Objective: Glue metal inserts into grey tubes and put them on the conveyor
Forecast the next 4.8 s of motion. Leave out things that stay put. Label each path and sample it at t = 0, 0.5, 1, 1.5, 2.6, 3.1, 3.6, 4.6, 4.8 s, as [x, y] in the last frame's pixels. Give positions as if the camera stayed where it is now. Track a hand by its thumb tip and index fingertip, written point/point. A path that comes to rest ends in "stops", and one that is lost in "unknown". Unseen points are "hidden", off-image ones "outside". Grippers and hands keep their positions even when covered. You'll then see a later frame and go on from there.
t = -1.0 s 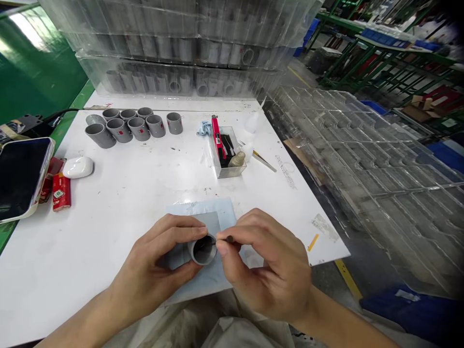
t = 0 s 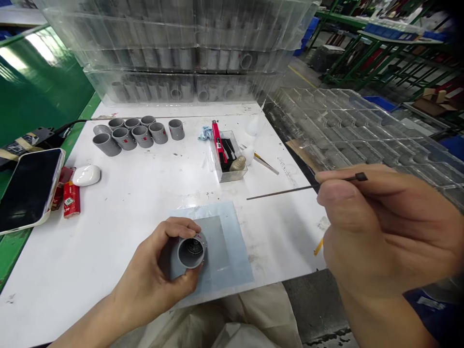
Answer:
grey tube: [190, 253] [195, 249] [197, 240] [199, 239] [167, 250] hidden hidden hidden hidden
grey tube: [176, 130] [176, 130] [176, 130] [176, 130] [176, 130] [176, 130] [176, 130] [186, 242] [182, 250]
thin metal applicator rod: [304, 188] [293, 169] [284, 158] [268, 142] [246, 152] stops
left hand: [192, 258]/[192, 238] [200, 255]/[206, 231] [199, 251]/[202, 223] [199, 249]/[201, 222] [165, 254]/[184, 225] unknown
right hand: [323, 179]/[325, 177] [312, 161]/[313, 156] [303, 149]/[300, 153] [287, 130]/[282, 138] [257, 208]/[252, 206] [259, 207]/[252, 206] [256, 208]/[256, 219] [255, 157]/[254, 145] [255, 150]/[254, 149]

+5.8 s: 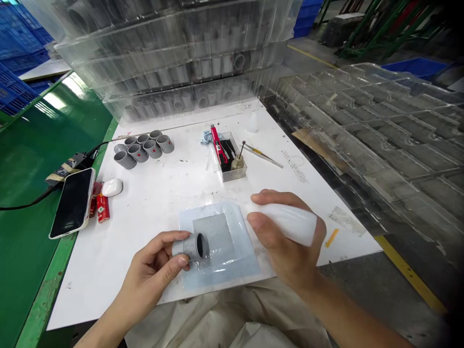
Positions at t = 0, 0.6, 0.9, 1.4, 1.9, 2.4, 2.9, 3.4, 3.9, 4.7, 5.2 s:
grey tube: [188, 247] [187, 247] [187, 249] [187, 249] [188, 250] [189, 252] [189, 251] [189, 251] [195, 263] stops
white glue bottle: [284, 222] [243, 231] [241, 232] [239, 230] [244, 228] [244, 226] [243, 226] [248, 224] [277, 252] [264, 242] [262, 247]
left hand: [186, 252]/[187, 237] [187, 252]/[188, 236] [187, 253]/[188, 237] [188, 253]/[189, 237] [191, 259]/[191, 238] [191, 261]/[191, 240] [191, 262]/[191, 240] [192, 262]/[192, 238] [201, 274]/[195, 250] [199, 277]/[197, 251] [198, 277]/[196, 250]
right hand: [248, 211]/[250, 202] [231, 235]/[220, 234] [228, 232]/[218, 232] [225, 232]/[216, 233] [232, 227]/[220, 232] [231, 224]/[222, 234] [227, 222]/[220, 236] [242, 215]/[228, 229] [284, 242]/[253, 246] [266, 230]/[241, 237] [266, 233]/[240, 241]

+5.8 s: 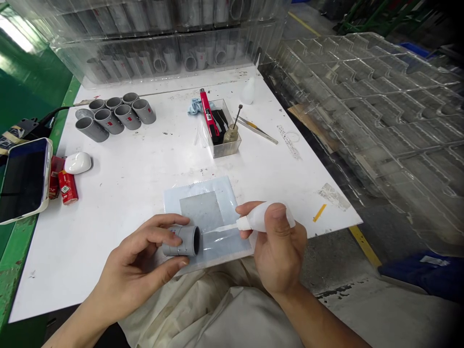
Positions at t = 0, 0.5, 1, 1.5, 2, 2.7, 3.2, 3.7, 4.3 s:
left hand: [181, 256]/[179, 246] [184, 259]/[187, 238] [184, 260]/[186, 236] [184, 256]/[184, 228] [181, 255]/[186, 247] [180, 257]/[184, 253] [179, 253]/[182, 238] [183, 257]/[185, 231] [184, 255]/[184, 232]
right hand: [274, 203]/[240, 214] [263, 200]/[233, 211] [256, 201]/[230, 213] [272, 198]/[238, 214] [273, 198]/[238, 212] [262, 200]/[233, 209] [260, 202]/[233, 215] [270, 198]/[236, 209] [259, 203]/[233, 214]

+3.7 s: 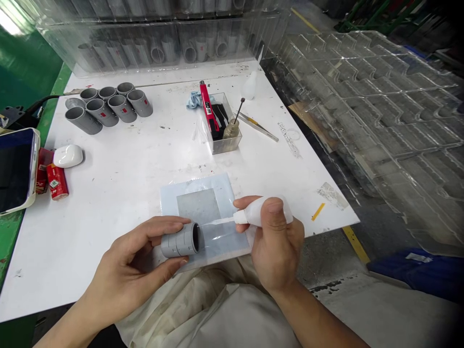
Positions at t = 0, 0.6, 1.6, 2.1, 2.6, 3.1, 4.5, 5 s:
white glue bottle: [262, 213] [256, 217] [255, 218] [255, 219] [255, 214] [280, 147] [251, 135] [251, 135]
left hand: [180, 256]/[183, 229] [181, 254]/[182, 231] [179, 249]/[180, 238] [179, 249]/[179, 238] [180, 251]/[179, 239] [175, 250]/[170, 223] unknown
right hand: [272, 196]/[236, 207] [261, 201]/[232, 212] [255, 202]/[230, 217] [256, 202]/[230, 219] [257, 198]/[230, 210] [277, 148]/[278, 136] [456, 91]/[461, 93] outside/[460, 81]

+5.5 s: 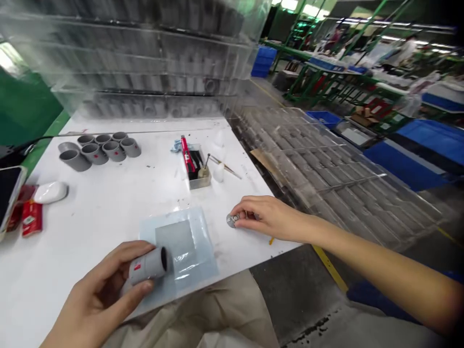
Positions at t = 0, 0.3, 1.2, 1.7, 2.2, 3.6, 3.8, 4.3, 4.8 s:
grey tube: [149, 266] [147, 262] [148, 265] [148, 266] [149, 266] [148, 248] [155, 246] [160, 253] [161, 251]
round metal insert: [232, 220] [228, 221] [170, 259] [169, 261] [169, 261] hidden [159, 249] stops
left hand: [148, 273]/[148, 252] [144, 269]/[147, 248] [148, 277]/[148, 257] [150, 278]/[149, 257] [150, 279]/[151, 258] [155, 254]/[159, 230] [159, 255]/[160, 224] [165, 255]/[165, 238] [165, 256]/[164, 236]
right hand: [236, 223]/[233, 218] [232, 224]/[229, 218] [178, 264]/[174, 253] [177, 268]/[171, 257] [178, 266]/[171, 257] [167, 263]/[163, 247] [200, 212]/[200, 210] [217, 165]/[219, 170] [206, 157]/[207, 159]

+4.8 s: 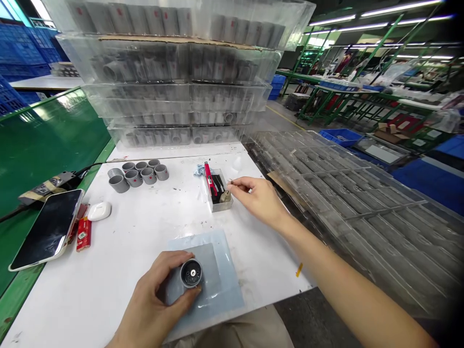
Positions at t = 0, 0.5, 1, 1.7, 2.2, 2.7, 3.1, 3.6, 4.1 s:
grey tube: [191, 275] [192, 274] [190, 270] [192, 270] [192, 276] [195, 283] stops
thin metal applicator rod: [228, 189] [224, 242] [198, 255] [229, 229] [228, 191] [230, 254] [201, 272] [199, 271] [241, 220]
left hand: [194, 280]/[194, 260] [193, 283]/[194, 258] [193, 279]/[192, 254] [190, 279]/[193, 254] [184, 290]/[196, 258] [185, 299]/[201, 262] stops
right hand: [232, 185]/[230, 186] [237, 235]/[232, 231] [201, 254]/[195, 256] [242, 221]/[237, 219] [231, 185]/[231, 187] [243, 248]/[240, 242] [211, 268]/[202, 269] [209, 266]/[200, 268] [257, 211]/[255, 211]

